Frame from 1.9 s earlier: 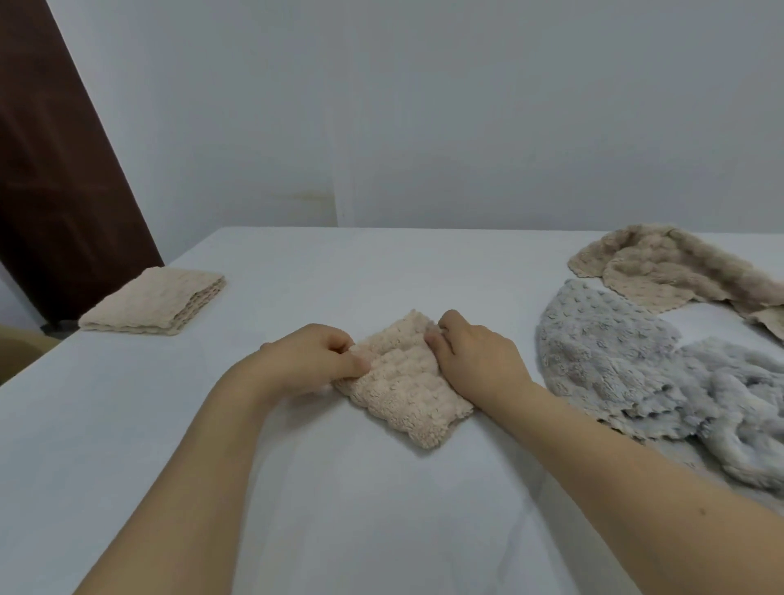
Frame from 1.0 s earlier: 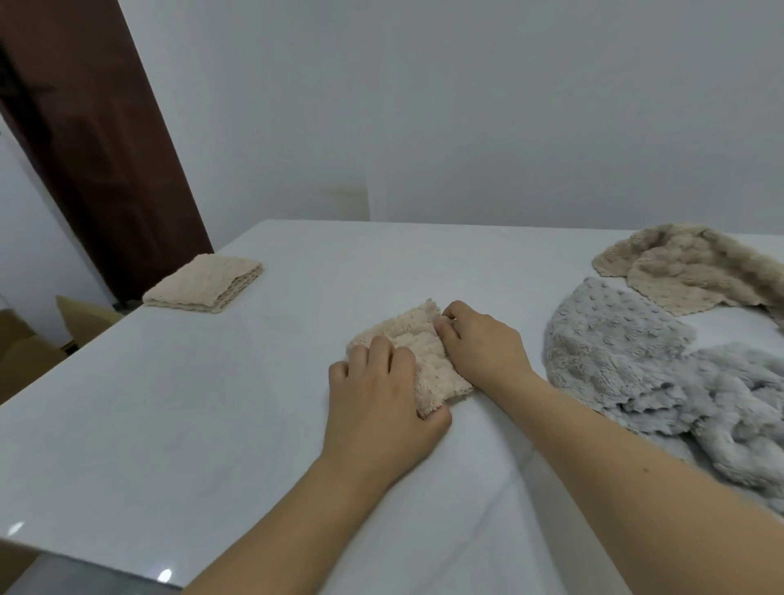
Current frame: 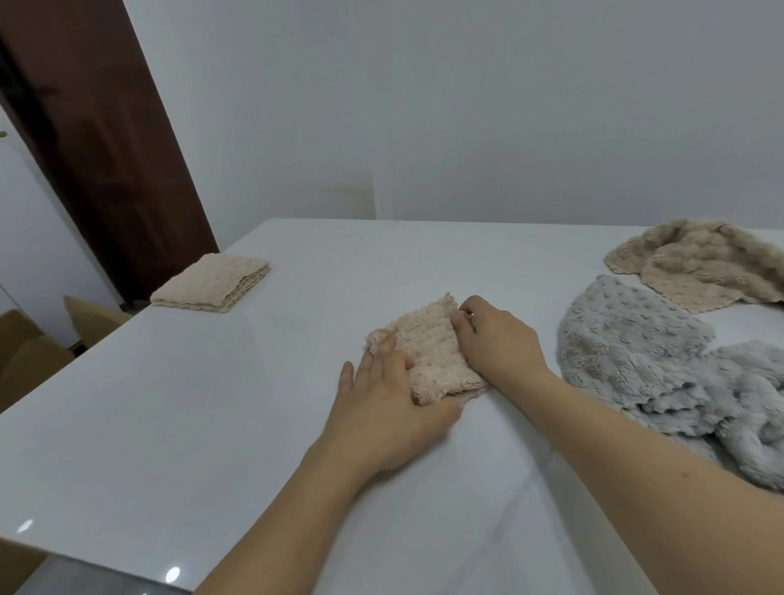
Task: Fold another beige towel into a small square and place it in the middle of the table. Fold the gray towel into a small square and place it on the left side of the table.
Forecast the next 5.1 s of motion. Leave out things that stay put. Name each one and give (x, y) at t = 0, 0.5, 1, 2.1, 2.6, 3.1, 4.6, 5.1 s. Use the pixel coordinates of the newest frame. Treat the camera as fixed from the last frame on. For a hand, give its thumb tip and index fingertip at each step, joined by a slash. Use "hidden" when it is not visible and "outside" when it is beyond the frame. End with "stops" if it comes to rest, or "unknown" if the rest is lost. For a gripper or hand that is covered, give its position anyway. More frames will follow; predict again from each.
beige textured towel: (428, 351) (439, 361) (445, 345) (438, 287) (443, 222) (445, 243) (453, 227) (453, 227)
left hand: (450, 391)/(415, 362) (450, 403)/(413, 370) (433, 278)/(433, 308) (400, 251)/(400, 267) (414, 197)/(410, 209) (419, 219)/(415, 227) (459, 212)/(448, 193) (503, 252)/(491, 240)
right hand: (460, 308)/(465, 317) (463, 293)/(476, 323) (464, 280)/(493, 306) (476, 266)/(494, 254) (475, 210)/(475, 199) (476, 228)/(474, 208) (508, 224)/(511, 208) (583, 282)/(578, 259)

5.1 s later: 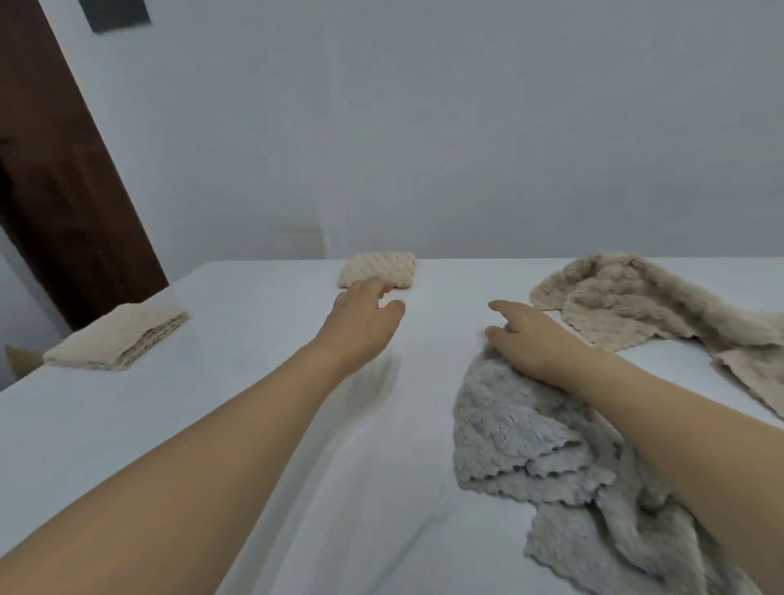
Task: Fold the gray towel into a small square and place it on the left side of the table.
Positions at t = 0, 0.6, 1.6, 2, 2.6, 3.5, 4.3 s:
gray textured towel: (524, 429) (470, 401) (381, 442) (362, 411) (353, 414) (377, 431) (378, 433)
left hand: (399, 298)/(395, 285) (403, 377)/(389, 373) (358, 281)/(359, 303) (265, 246)/(251, 233) (236, 425)/(230, 436) (285, 387)/(289, 387) (265, 394)/(280, 395)
right hand: (488, 326)/(489, 300) (500, 368)/(533, 348) (479, 336)/(477, 341) (494, 245)/(478, 249) (466, 392)/(474, 415) (475, 376)/(482, 383) (454, 373)/(471, 390)

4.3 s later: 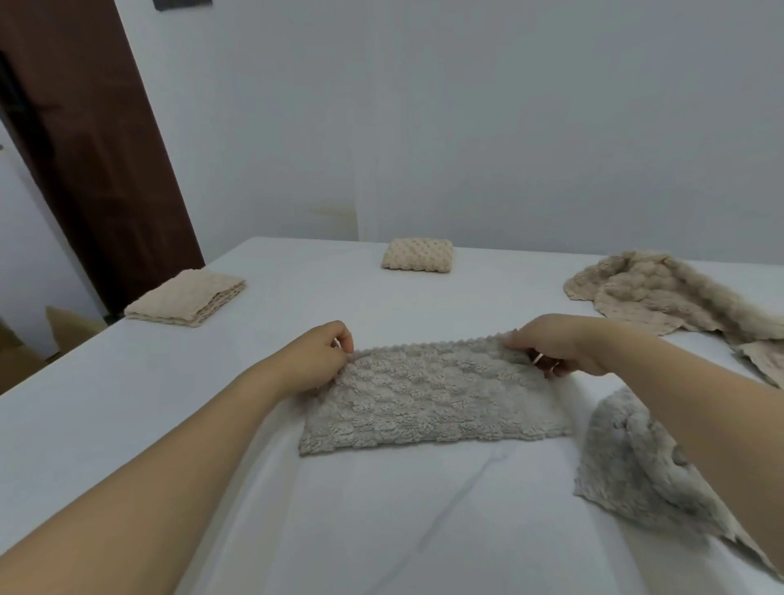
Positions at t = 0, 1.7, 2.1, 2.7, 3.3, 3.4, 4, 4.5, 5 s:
gray textured towel: (431, 394) (452, 381) (448, 385) (443, 385) (431, 395) (434, 395) (437, 389) (433, 398) (428, 396)
left hand: (335, 353)/(348, 355) (447, 335)/(452, 333) (454, 332)/(444, 347) (451, 323)/(425, 336) (396, 326)/(378, 335) (402, 337)/(401, 326) (440, 397)/(410, 349) (373, 359)/(368, 357) (370, 359)/(355, 368)
right hand: (504, 345)/(520, 360) (511, 304)/(545, 304) (512, 299)/(509, 303) (516, 301)/(511, 308) (495, 318)/(505, 323) (494, 318)/(504, 325) (482, 309)/(492, 301) (456, 351)/(462, 327) (455, 351)/(461, 327)

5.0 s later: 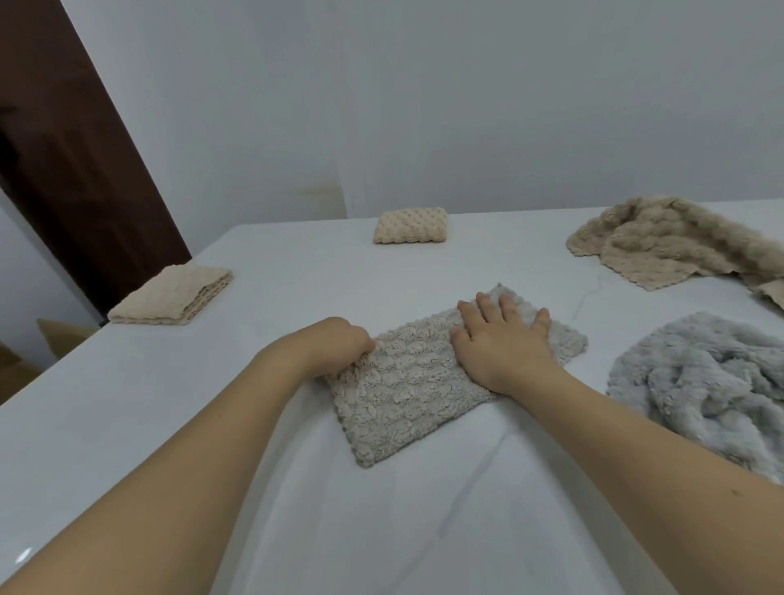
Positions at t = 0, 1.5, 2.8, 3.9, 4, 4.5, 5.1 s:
gray textured towel: (435, 372) (431, 362) (463, 349) (475, 351) (475, 351) (464, 350) (461, 355)
left hand: (370, 339)/(355, 351) (359, 406)/(353, 399) (433, 293)/(424, 309) (451, 322)/(419, 332) (452, 321)/(421, 334) (443, 329)/(445, 334) (432, 325)/(418, 337)
right hand: (458, 322)/(462, 296) (518, 308)/(523, 315) (509, 324)/(510, 340) (522, 309)/(536, 325) (516, 298)/(527, 324) (470, 297)/(491, 312) (471, 299)/(500, 328)

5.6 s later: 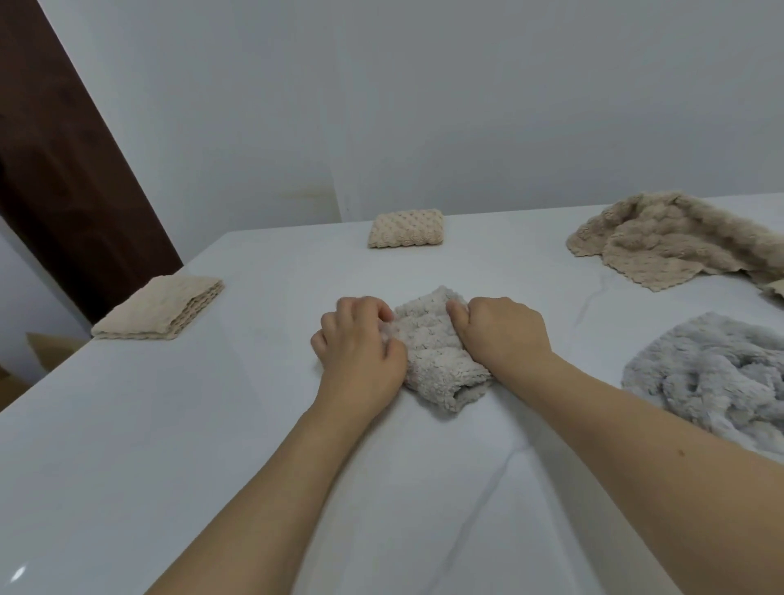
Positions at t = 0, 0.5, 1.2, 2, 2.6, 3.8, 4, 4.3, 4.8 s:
gray textured towel: (436, 350) (440, 331) (431, 333) (437, 338) (436, 349) (381, 484) (355, 546) outside outside
left hand: (390, 337)/(391, 321) (430, 376)/(425, 348) (445, 398)/(435, 360) (448, 342)/(431, 341) (417, 297)/(401, 329) (304, 423)/(308, 427) (276, 468)/(277, 475) (245, 515)/(248, 508) (330, 377)/(323, 343)
right hand: (455, 296)/(478, 327) (467, 289)/(485, 325) (464, 290)/(484, 323) (461, 290)/(482, 324) (440, 286)/(473, 318) (418, 389)/(413, 392) (399, 421)/(394, 420) (379, 456)/(373, 458) (459, 376)/(451, 361)

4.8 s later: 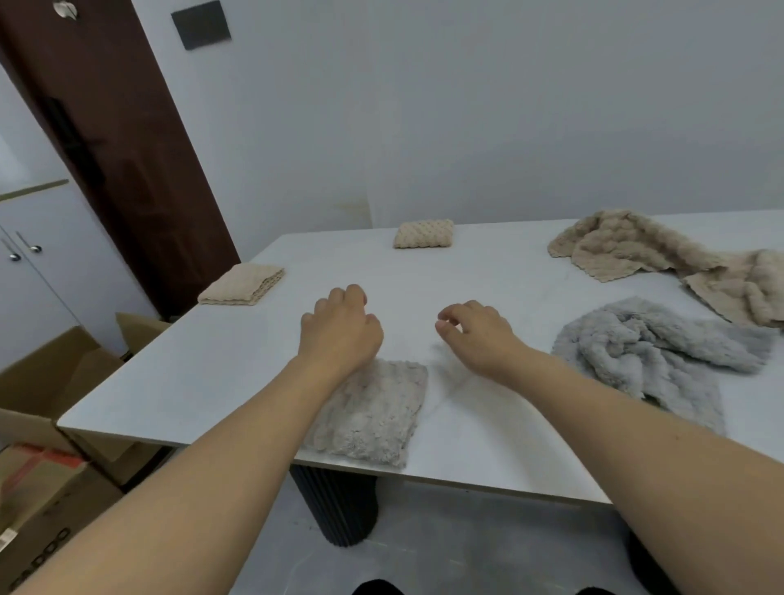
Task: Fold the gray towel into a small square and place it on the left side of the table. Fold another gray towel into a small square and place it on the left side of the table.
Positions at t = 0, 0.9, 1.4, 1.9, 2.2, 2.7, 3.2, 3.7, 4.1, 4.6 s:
gray textured towel: (653, 356) (616, 394) (522, 325) (510, 273) (494, 331) (501, 334) (476, 348) (482, 348) (484, 343) (499, 336)
left hand: (364, 312)/(360, 296) (526, 348)/(525, 343) (469, 257)/(459, 263) (465, 285)/(470, 281) (484, 380)/(486, 384) (456, 314)/(446, 315) (431, 305)/(427, 303) (433, 289)/(427, 296) (413, 297)/(419, 300) (504, 280)/(491, 268)
right hand: (441, 319)/(440, 315) (602, 323)/(603, 307) (579, 240)/(575, 227) (584, 250)/(584, 253) (615, 329)/(609, 340) (581, 268)/(575, 267) (536, 282)/(530, 273) (532, 268)/(544, 275) stops

